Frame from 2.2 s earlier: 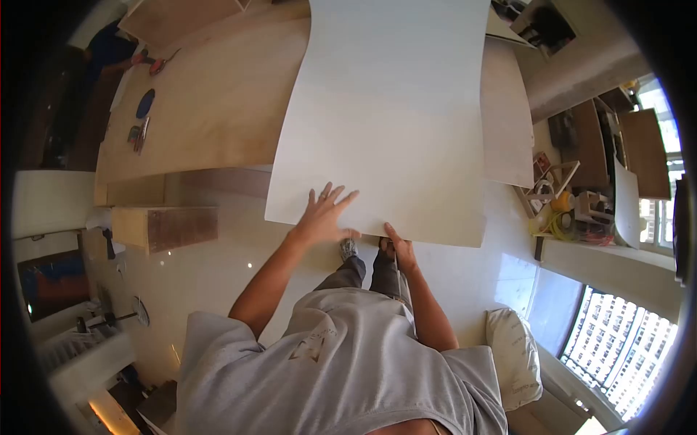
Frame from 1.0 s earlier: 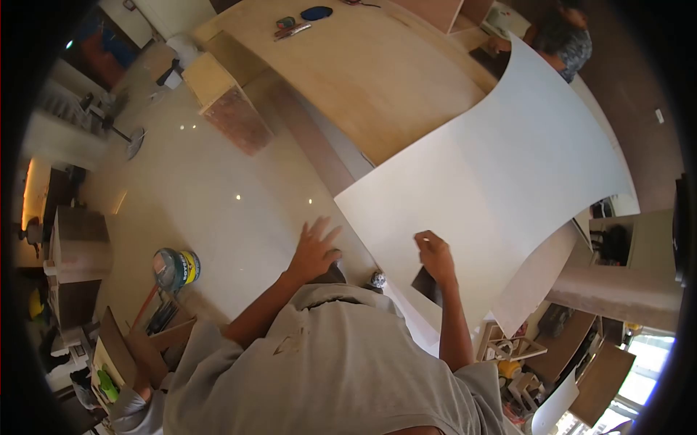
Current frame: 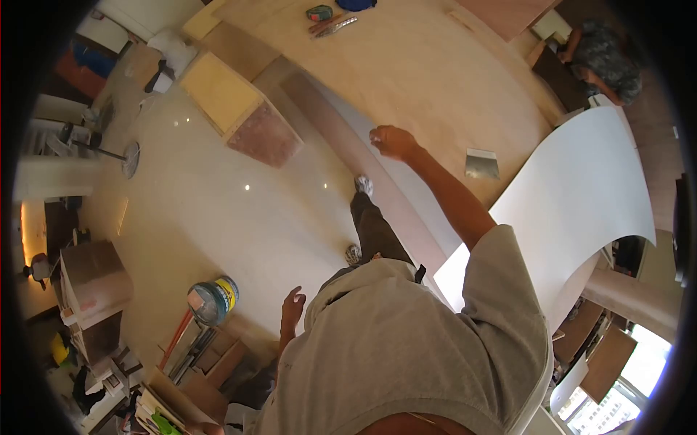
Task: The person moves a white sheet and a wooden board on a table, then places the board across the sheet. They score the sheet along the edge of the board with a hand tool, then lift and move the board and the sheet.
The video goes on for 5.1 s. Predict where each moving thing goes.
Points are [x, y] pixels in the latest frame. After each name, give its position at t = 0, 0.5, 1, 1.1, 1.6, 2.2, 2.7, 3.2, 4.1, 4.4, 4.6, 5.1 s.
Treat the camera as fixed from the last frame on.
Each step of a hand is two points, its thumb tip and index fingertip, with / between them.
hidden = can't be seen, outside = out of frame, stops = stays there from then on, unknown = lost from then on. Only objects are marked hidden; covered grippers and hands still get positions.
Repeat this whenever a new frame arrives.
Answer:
large white laminate sheet: [566, 201] [566, 201] [566, 201] [566, 201] [566, 201] [566, 201] [557, 221] [569, 231] [558, 226] [566, 229] [569, 234] [571, 218]
long wooden board: hidden [506, 46] [506, 46] [512, 54] [516, 67] [520, 88] stops
green and white tin can: hidden [590, 139] [590, 139] [590, 139] [590, 139] [590, 139] [590, 139] [590, 139] [589, 143] [599, 154] [599, 168] [589, 157]
left hand: [303, 297]/[300, 288] [283, 222]/[283, 218] [350, 79]/[354, 78] [360, 80]/[364, 78] [420, 89]/[440, 76] [416, 92]/[439, 77] [419, 92]/[444, 79] [542, 135]/[531, 135] [549, 190]/[549, 185] [551, 190]/[549, 185] [549, 193]/[547, 188] [555, 192]/[553, 187]
right hand: [375, 144]/[374, 140] [461, 59]/[464, 51] [502, 70]/[509, 53] [504, 70]/[510, 55] [506, 68]/[512, 56] [628, 116]/[634, 124] [611, 161]/[613, 175] [596, 165]/[607, 164] [601, 154]/[604, 128] [611, 169]/[616, 143] [612, 180]/[613, 151] [601, 174]/[606, 145]

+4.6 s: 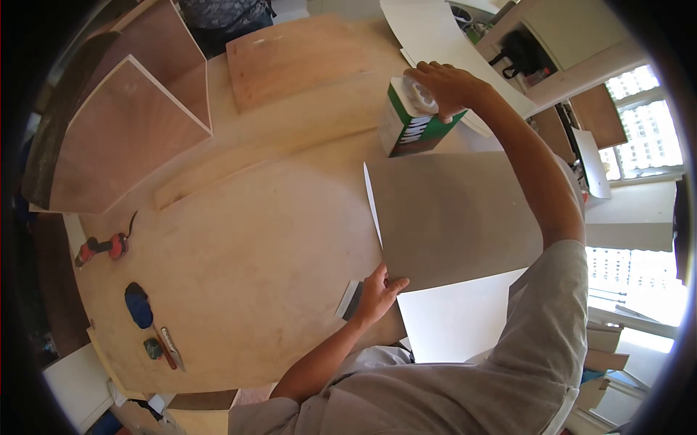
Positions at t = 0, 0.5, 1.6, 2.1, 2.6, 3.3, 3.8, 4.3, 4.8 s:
large white laminate sheet: [468, 226] [456, 225] [450, 255] stops
long wooden board: [272, 141] [272, 141] [257, 141] [242, 145] [171, 190] [213, 388] [276, 415] [390, 391] [492, 348]
green and white tin can: [420, 115] [395, 113] [383, 106] [383, 106] [383, 106] hidden hidden hidden hidden
left hand: [407, 278]/[400, 265] [412, 277]/[405, 261] [259, 163]/[248, 133] [222, 171]/[216, 140] [155, 231]/[138, 203] outside/[241, 430] outside outside [486, 407]/[492, 402]
right hand: [451, 117]/[410, 75] [430, 115]/[394, 76] [370, 333]/[363, 325] [403, 369]/[405, 357] [405, 352]/[406, 342] [419, 329]/[416, 322] [503, 346]/[517, 347] [486, 373]/[485, 369] [547, 352]/[556, 352]

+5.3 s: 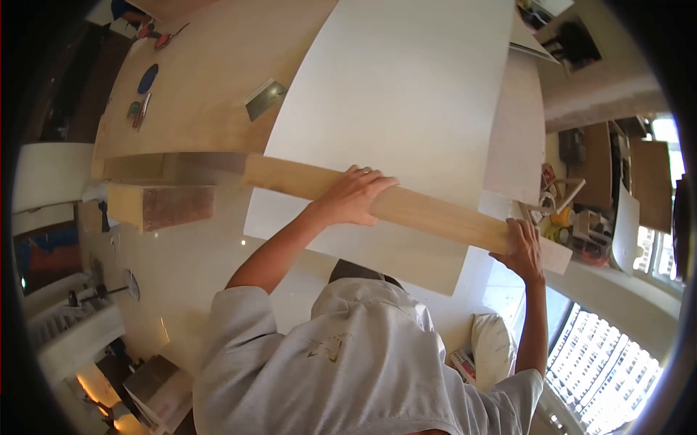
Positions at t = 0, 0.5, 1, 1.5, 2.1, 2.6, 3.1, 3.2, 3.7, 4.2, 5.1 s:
large white laminate sheet: [392, 120] [392, 120] [402, 109] [400, 133] [339, 131] [308, 117] [297, 92] [299, 90] [275, 88] [272, 97] [235, 64]
long wooden board: [408, 209] [413, 106] [481, 136] [447, 159] [297, 201] [212, 156] [174, 107] [174, 97] [144, 99] [74, 104] [74, 104]
left hand: [374, 216]/[396, 184] [366, 146]/[372, 113] [359, 253]/[340, 255] [375, 254]/[342, 248] [218, 227]/[204, 208] [161, 160]/[158, 144] [166, 98]/[169, 85] [170, 90]/[174, 78] [167, 80]/[177, 78] [166, 46]/[174, 46] [153, 57]/[164, 49]
right hand: [498, 252]/[510, 218] [477, 184]/[484, 148] [472, 180]/[483, 148] [464, 188]/[476, 159] [347, 216]/[376, 201] [299, 196]/[324, 188] [247, 155]/[271, 151] [236, 147]/[259, 144] [228, 119]/[244, 119] [187, 162]/[195, 157] [208, 103]/[219, 92]

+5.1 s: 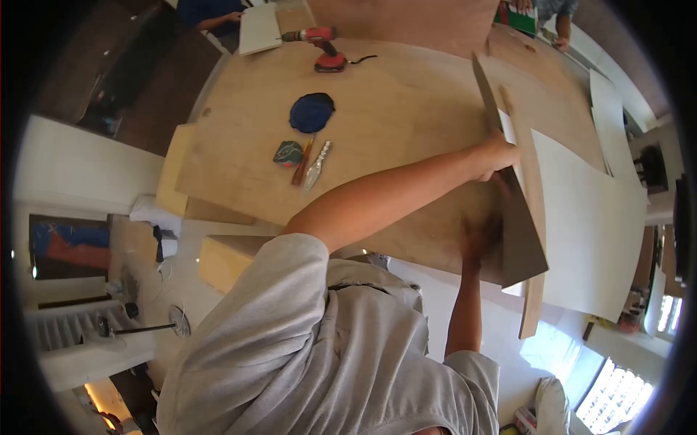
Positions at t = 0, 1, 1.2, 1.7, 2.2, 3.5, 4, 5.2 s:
large white laminate sheet: [550, 212] [556, 173] [558, 171] [564, 191] [565, 226] [542, 229] [531, 212] [494, 200]
long wooden board: [534, 207] [534, 207] [534, 207] [534, 207] [534, 207] [534, 207] [570, 208] [551, 167]
flat metal scraper: hidden hidden hidden hidden [486, 276] [341, 196] stops
left hand: [514, 161]/[521, 156] [521, 152]/[501, 128] [523, 151]/[506, 127] [530, 151]/[526, 136] [485, 157]/[489, 157] [416, 200]/[418, 189] [428, 148]/[421, 153] [385, 137]/[379, 148]
right hand: [470, 215]/[495, 214] [513, 212]/[527, 217] [514, 210]/[528, 215] [508, 231]/[523, 230] [466, 280]/[495, 263] [471, 341]/[471, 336] [511, 323]/[544, 308] [439, 322]/[469, 317]

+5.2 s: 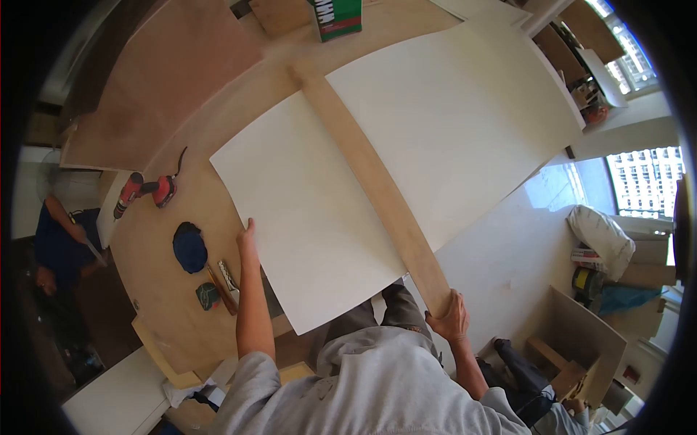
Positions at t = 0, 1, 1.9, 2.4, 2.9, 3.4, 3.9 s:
large white laminate sheet: [387, 163] [409, 152] [403, 200] stops
long wooden board: [378, 185] [362, 188] [368, 204] [370, 203] [370, 203] [370, 201] [361, 185]
left hand: [250, 216]/[256, 225] [362, 178]/[338, 159] [367, 175]/[349, 155] [370, 182]/[352, 159] unknown
right hand: [429, 314]/[450, 289] [415, 296]/[437, 269] [426, 291]/[441, 261] [428, 294]/[440, 258] [431, 294]/[440, 256] stops

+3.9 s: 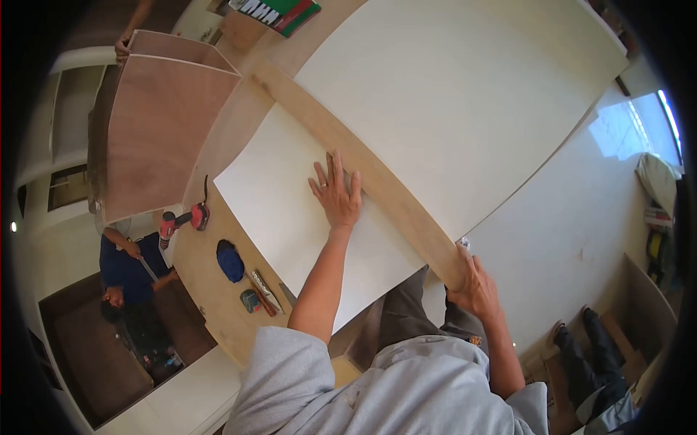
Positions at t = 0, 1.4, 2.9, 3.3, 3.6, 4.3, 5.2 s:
long wooden board: [368, 174] [363, 170] [382, 189] [391, 186] [386, 166] [372, 164] [372, 164]
silver scoring knife: [268, 291] [268, 291] [268, 291] [268, 291] [268, 291] [255, 276] [254, 280]
right hand: [454, 294]/[461, 245] [455, 293]/[461, 243] [456, 290]/[462, 243] [453, 289]/[460, 243] [447, 289]/[454, 241] [399, 268]/[394, 237] [343, 313]/[335, 288]

